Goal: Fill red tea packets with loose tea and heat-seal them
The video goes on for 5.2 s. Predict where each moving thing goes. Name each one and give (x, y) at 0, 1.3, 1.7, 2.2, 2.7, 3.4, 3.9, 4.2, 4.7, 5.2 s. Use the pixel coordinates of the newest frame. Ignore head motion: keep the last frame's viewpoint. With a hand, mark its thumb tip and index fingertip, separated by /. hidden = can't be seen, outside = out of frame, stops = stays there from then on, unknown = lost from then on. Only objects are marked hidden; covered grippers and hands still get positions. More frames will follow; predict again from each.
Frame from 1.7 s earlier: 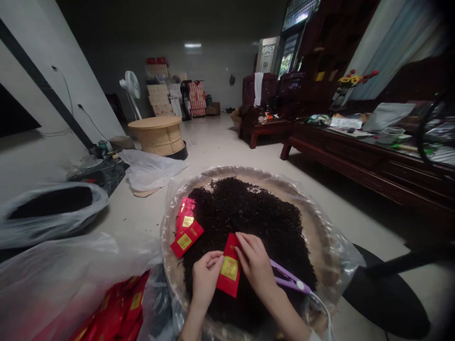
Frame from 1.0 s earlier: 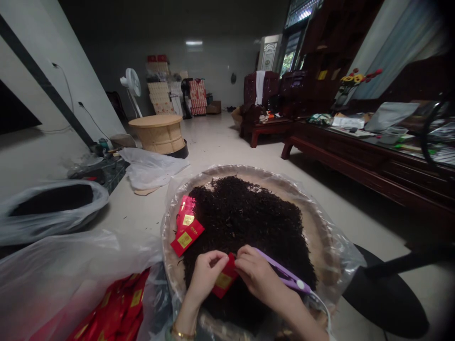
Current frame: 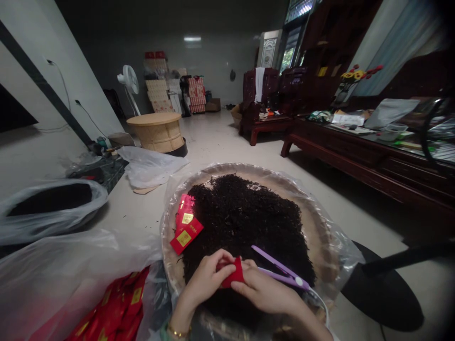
red tea packet with gold label: (232, 275) (220, 295) (221, 276) (207, 268) (205, 264) (213, 263) (213, 263) (212, 263) (208, 263) (212, 262)
left hand: (233, 265)/(237, 265) (223, 263)/(226, 255) (229, 289)/(220, 259) (209, 271)/(198, 257) (206, 266)/(197, 254) (218, 260)/(213, 249) (222, 261)/(213, 250) (219, 261)/(209, 250) stops
right hand: (230, 284)/(227, 291) (225, 267)/(223, 257) (226, 280)/(229, 289) (225, 274)/(212, 240) (233, 256)/(222, 246) (224, 254)/(210, 242) (221, 256)/(210, 248) (231, 252)/(220, 241) (240, 257)/(229, 259) (225, 244)/(216, 236)

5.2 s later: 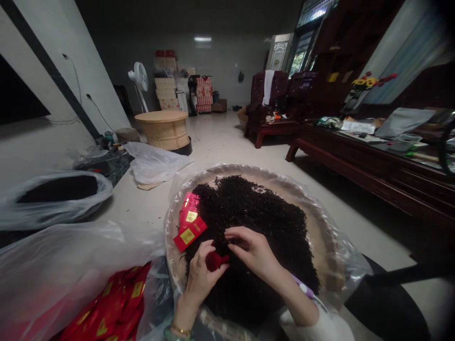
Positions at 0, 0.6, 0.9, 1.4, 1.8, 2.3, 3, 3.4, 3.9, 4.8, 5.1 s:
red tea packet with gold label: (216, 261) (221, 263) (221, 266) (219, 261) (227, 273) (230, 268) (232, 270) (235, 275) (237, 298) (231, 282) (235, 288)
purple heat sealer: (301, 286) (301, 286) (301, 286) (301, 286) (301, 286) (301, 286) (301, 286) (301, 286) (301, 286) (281, 257) (261, 267)
left hand: (221, 260)/(214, 248) (229, 266)/(220, 251) (228, 267)/(215, 251) (229, 269)/(213, 250) (224, 258)/(226, 249) (236, 268)/(237, 257) (237, 273)/(236, 255) (240, 276)/(239, 260) (235, 258)/(249, 277) (235, 266)/(239, 265) (240, 274)/(241, 271)
right hand: (230, 244)/(222, 236) (223, 242)/(216, 237) (236, 234)/(232, 223) (225, 261)/(221, 258) (225, 256)/(235, 267) (232, 253)/(234, 259) (235, 256)/(239, 266) (227, 247)/(234, 247) (223, 255)/(234, 264) (272, 261)/(266, 241) (250, 272)/(242, 260)

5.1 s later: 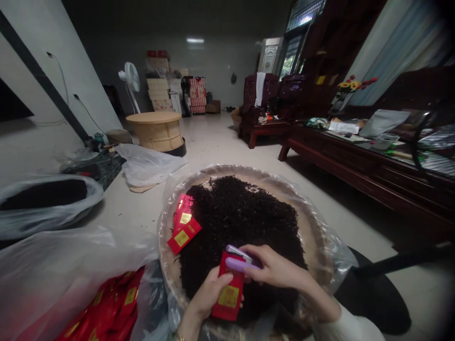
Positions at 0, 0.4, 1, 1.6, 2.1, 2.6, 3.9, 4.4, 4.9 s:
purple heat sealer: (250, 264) (239, 263) (241, 257) (241, 259) (238, 266) (237, 261) (283, 257) (283, 257) (271, 248)
left hand: (234, 273)/(235, 271) (234, 275)/(237, 275) (224, 260)/(237, 260) (227, 253)/(232, 255) (217, 252)/(236, 267) (214, 252)/(240, 274) (218, 251)/(239, 272) (223, 254)/(237, 273) (220, 252)/(239, 272)
right hand: (243, 270)/(235, 259) (235, 265)/(238, 275) (238, 258)/(236, 263) (233, 259)/(233, 263) (232, 262)/(232, 264) (232, 261)/(232, 264) (247, 248)/(245, 239) (230, 260)/(233, 273) (270, 252)/(269, 240)

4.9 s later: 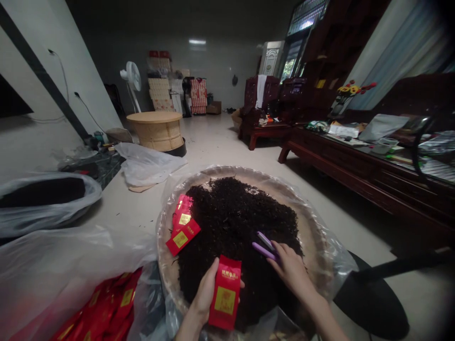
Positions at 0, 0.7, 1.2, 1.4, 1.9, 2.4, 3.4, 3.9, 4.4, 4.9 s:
red tea packet with gold label: (226, 293) (227, 299) (228, 295) (229, 294) (228, 299) (167, 272) hidden hidden hidden hidden
red tea packet with gold label: (183, 237) (183, 237) (183, 237) (183, 237) (183, 237) (184, 237) (227, 274) (227, 276) (230, 280) (226, 294)
purple heat sealer: (271, 251) (241, 266) (259, 261) (268, 265) (280, 274) stops
left hand: (220, 255)/(239, 276) (216, 254)/(238, 271) (214, 256)/(237, 268) (215, 256)/(237, 268) (229, 261)/(235, 272) (195, 244)/(193, 235) (227, 269)/(226, 268) (225, 268)/(227, 269) (230, 275)/(230, 273) (229, 269)/(230, 277)
right hand: (270, 255)/(269, 243) (239, 273)/(235, 265) (260, 268)/(255, 256) (266, 267)/(262, 253) (233, 273)/(235, 281) (208, 264)/(202, 254) (236, 255)/(231, 240) (234, 259)/(234, 241) (238, 259)/(235, 252) (237, 277)/(230, 284)

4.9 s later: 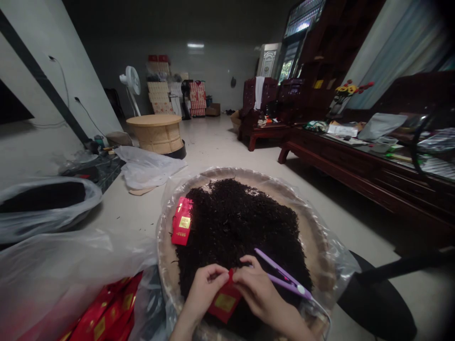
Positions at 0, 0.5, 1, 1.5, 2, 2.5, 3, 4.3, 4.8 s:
red tea packet with gold label: (226, 298) (236, 288) (231, 298) (230, 306) (222, 286) (223, 266) (224, 266) (222, 269) (219, 267)
left hand: (229, 272)/(230, 280) (232, 277)/(237, 282) (235, 288)/(240, 276) (231, 333)/(238, 278) (221, 297)/(221, 277) (220, 275)/(223, 259) (221, 273)/(221, 255) (219, 274)/(217, 250) (221, 279)/(216, 245)
right hand: (238, 281)/(231, 288) (227, 294)/(229, 304) (231, 301)/(231, 318) (230, 317)/(234, 320) (229, 293)/(228, 294) (236, 239)/(239, 207) (240, 239)/(234, 220) (224, 274)/(214, 257) (226, 266)/(225, 271)

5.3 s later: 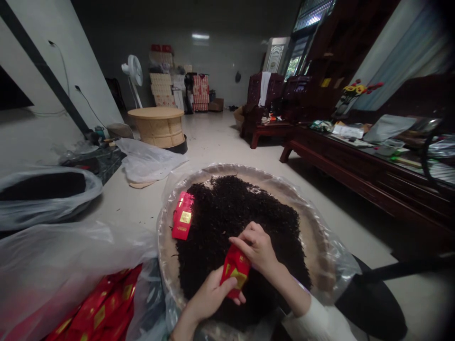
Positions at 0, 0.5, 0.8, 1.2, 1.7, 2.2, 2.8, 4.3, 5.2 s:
red tea packet with gold label: (235, 271) (237, 268) (235, 267) (234, 269) (230, 265) (232, 267) (233, 280) (224, 273) (230, 284)
left hand: (239, 276)/(243, 275) (238, 277)/(241, 296) (242, 291)/(241, 268) (243, 294)/(240, 277) (239, 290)/(236, 268) (239, 287)/(239, 272) (244, 284)/(242, 270) (241, 283)/(233, 278) (242, 281)/(236, 266)
right hand: (230, 236)/(236, 246) (232, 237)/(245, 252) (229, 242)/(239, 253) (227, 246)/(237, 255) (226, 262)/(234, 267) (230, 263)/(237, 267) (231, 262)/(236, 263) (227, 274)/(226, 243) (222, 268)/(228, 255)

